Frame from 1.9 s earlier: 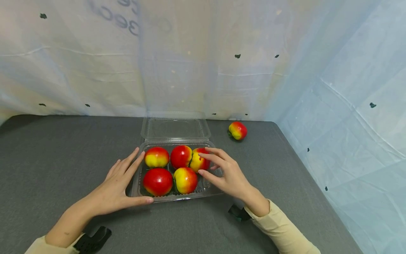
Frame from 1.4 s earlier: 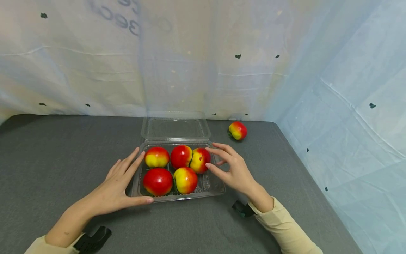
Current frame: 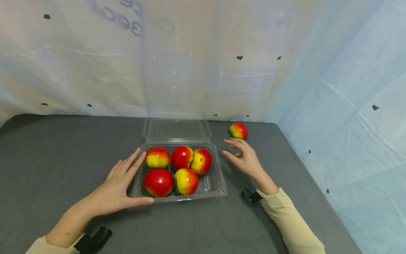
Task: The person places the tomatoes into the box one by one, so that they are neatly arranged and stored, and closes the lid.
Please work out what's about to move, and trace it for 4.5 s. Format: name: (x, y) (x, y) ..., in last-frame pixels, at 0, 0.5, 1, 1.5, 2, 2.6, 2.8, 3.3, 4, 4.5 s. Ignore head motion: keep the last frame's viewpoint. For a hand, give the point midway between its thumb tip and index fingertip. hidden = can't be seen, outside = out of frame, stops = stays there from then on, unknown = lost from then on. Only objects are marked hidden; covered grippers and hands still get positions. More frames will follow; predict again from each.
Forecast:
right hand: (222, 148) (227, 145) (229, 144) (232, 142) (234, 137) (237, 133) (238, 131) (238, 129) (236, 129) (233, 130)

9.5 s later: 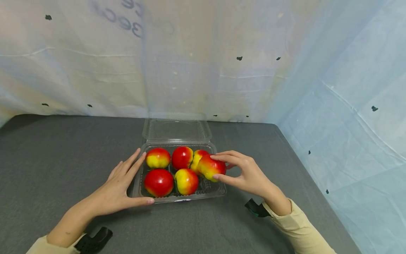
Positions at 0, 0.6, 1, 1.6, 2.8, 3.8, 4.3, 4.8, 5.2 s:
red and yellow tomato: (212, 168) (210, 173) (209, 174) (208, 177) stops
right hand: (211, 170) (205, 174) (204, 173) (203, 175) (208, 171) (211, 155) (211, 142) (210, 134) (208, 133)

